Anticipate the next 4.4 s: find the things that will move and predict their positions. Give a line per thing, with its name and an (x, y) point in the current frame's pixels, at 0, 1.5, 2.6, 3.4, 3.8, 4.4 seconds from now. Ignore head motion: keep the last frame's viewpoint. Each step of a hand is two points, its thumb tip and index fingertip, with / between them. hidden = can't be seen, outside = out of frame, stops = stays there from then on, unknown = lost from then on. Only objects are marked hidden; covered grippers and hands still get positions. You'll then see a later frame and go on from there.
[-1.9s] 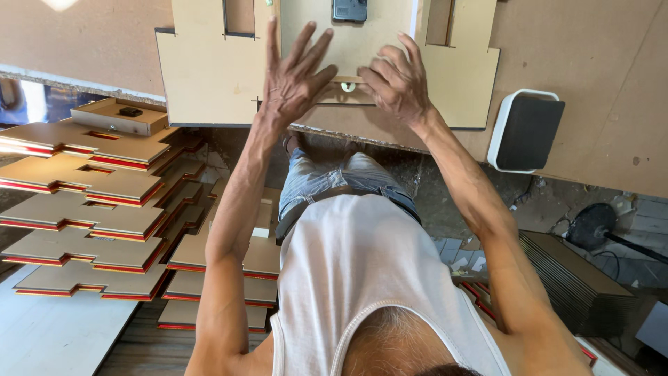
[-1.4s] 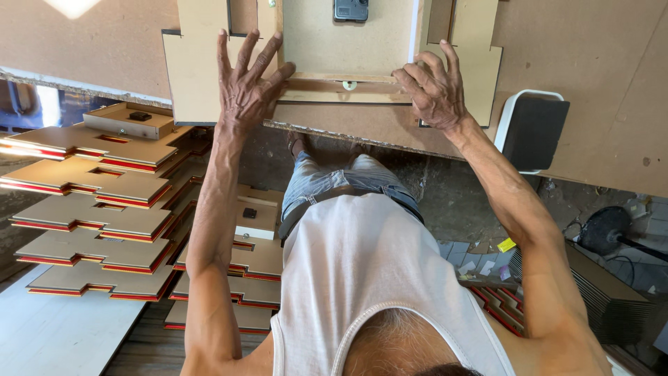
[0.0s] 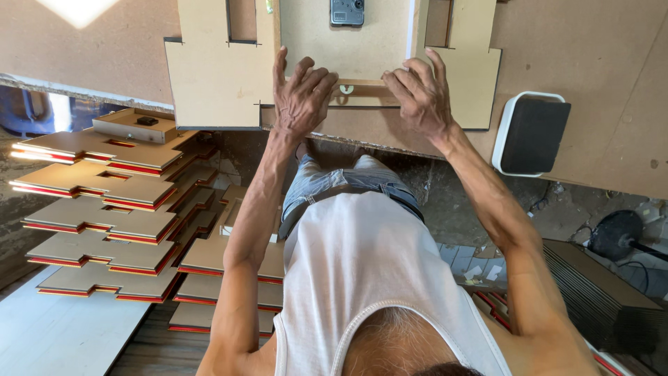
wooden wall clock panel with box frame and black movement: (344, 31) (332, 32) (324, 27) (342, 27) (345, 19) outside
left hand: (330, 89)/(330, 79) (379, 100)/(390, 82) (385, 80)/(386, 71) (306, 88)/(293, 58) (285, 91)/(288, 73) outside
right hand: (390, 86)/(384, 82) (393, 117)/(390, 102) (405, 98)/(403, 93) (413, 74)/(415, 72) (451, 83)/(482, 56) (383, 132)/(405, 109)

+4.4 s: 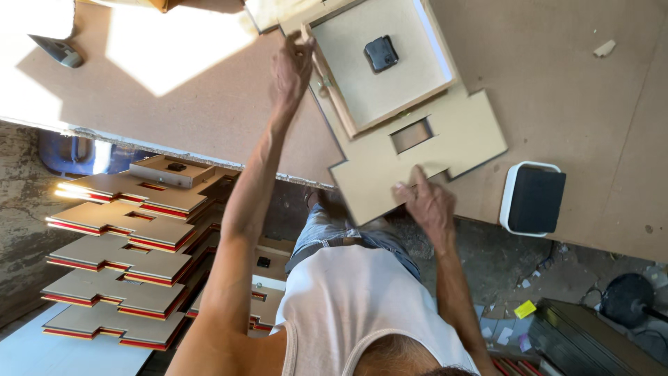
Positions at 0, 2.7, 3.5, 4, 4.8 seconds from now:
wooden wall clock panel with box frame and black movement: (381, 57) (414, 50) stops
strip of brown paper tape: hidden hidden (481, 196) (502, 209) (505, 232)
left hand: (315, 47)/(302, 34) outside (478, 221)/(510, 179) (493, 224)/(527, 195) (502, 253)/(516, 212)
right hand: (398, 188)/(417, 169) (409, 191)/(422, 181) (482, 201)/(476, 188) (495, 219)/(496, 197) (496, 250)/(507, 214)

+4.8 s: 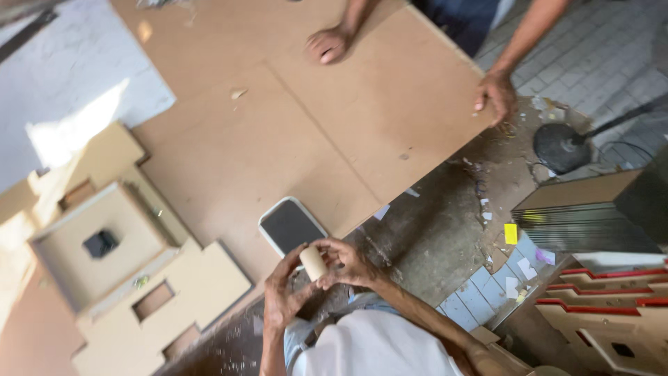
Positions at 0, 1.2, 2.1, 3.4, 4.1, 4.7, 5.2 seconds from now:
strip of brown paper tape: (313, 263) (236, 300) (285, 240) (293, 211) (294, 215) (290, 220) (289, 221)
left hand: (322, 283)/(301, 245) (243, 320)/(218, 290) (272, 236)/(266, 212) (317, 276)/(323, 227) (318, 281)/(316, 222) (318, 284)/(314, 223) (315, 287)/(311, 225)
right hand: (322, 282)/(312, 245) (245, 307)/(239, 276) (300, 248)/(303, 240) (340, 253)/(347, 245) (321, 238)/(329, 237) (329, 264)/(323, 246) (339, 269)/(335, 260)

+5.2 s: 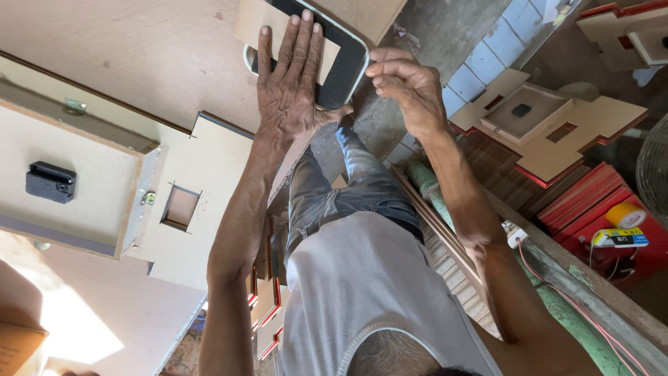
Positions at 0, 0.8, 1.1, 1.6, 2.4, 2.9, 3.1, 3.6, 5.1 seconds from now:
strip of brown paper tape: (282, 37) (285, 40) (288, 37) (291, 27) (382, 66) (392, 59) (408, 37) (285, 191) (180, 161)
left hand: (358, 122)/(316, 29) (360, 125)/(322, 30) (359, 126)/(324, 23) (359, 124)/(330, 19) (370, 97)/(333, 21) (378, 83)/(338, 4) (383, 54)/outside (285, 203)/(276, 192) (158, 206)/(150, 213)
right hand: (380, 85)/(372, 75) (388, 73)/(377, 70) (346, 66)/(352, 39) (346, 51)/(357, 45) (436, 105)/(440, 106) (453, 85)/(455, 85) (461, 73)/(465, 72) (318, 174)/(315, 167) (198, 98)/(199, 88)

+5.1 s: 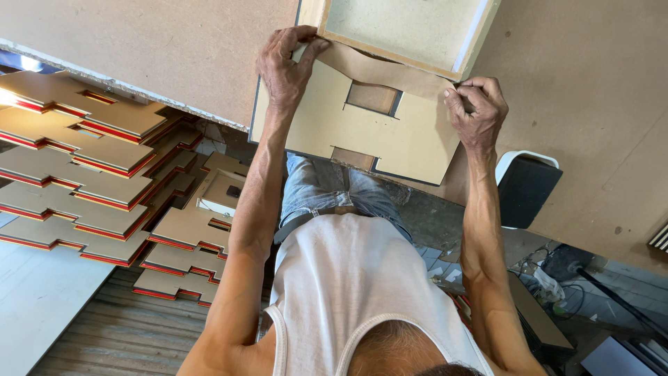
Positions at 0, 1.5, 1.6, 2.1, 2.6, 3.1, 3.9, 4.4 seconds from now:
strip of brown paper tape: (384, 72) (379, 74) (380, 73) (368, 64) (382, 64) (378, 61) stops
left hand: (324, 44)/(312, 33) (311, 46)/(307, 39) (312, 46)/(306, 40) (315, 43)/(310, 35) (348, 57)/(349, 32) (330, 45)/(340, 28) (340, 69)/(352, 45) (350, 95)/(336, 50)
right hand: (447, 91)/(456, 91) (449, 93)/(470, 87) (453, 101)/(494, 74) (380, 62)/(385, 44) (405, 78)/(415, 61) (443, 67)/(431, 61) (376, 93)/(380, 80) (429, 117)/(445, 92)

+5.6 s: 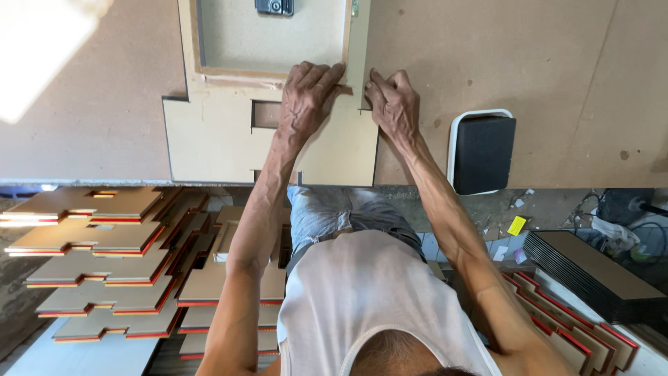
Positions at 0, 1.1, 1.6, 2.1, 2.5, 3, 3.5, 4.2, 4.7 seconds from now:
wooden wall clock panel with box frame and black movement: (274, 40) (265, 56) (279, 30) (281, 26) (280, 7) (282, 19) outside (268, 19) (284, 31)
strip of brown paper tape: (271, 84) (283, 82) (300, 83) (295, 83) (291, 78) (289, 71) (297, 66) hidden hidden
left hand: (342, 90)/(337, 65) (242, 90)/(204, 60) (225, 84)/(216, 67) (243, 85)/(209, 58) (248, 63)/(200, 48) (224, 65)/(225, 53) (240, 56)/(231, 36) (295, 97)/(294, 82) (313, 105)/(312, 99)
right hand: (368, 86)/(371, 75) (348, 89)/(360, 95) (385, 87)/(385, 69) (364, 76)/(369, 69) (353, 85)/(364, 64) (349, 66)/(346, 58) (349, 66)/(353, 63) (418, 143)/(428, 124) (396, 102)/(399, 68)

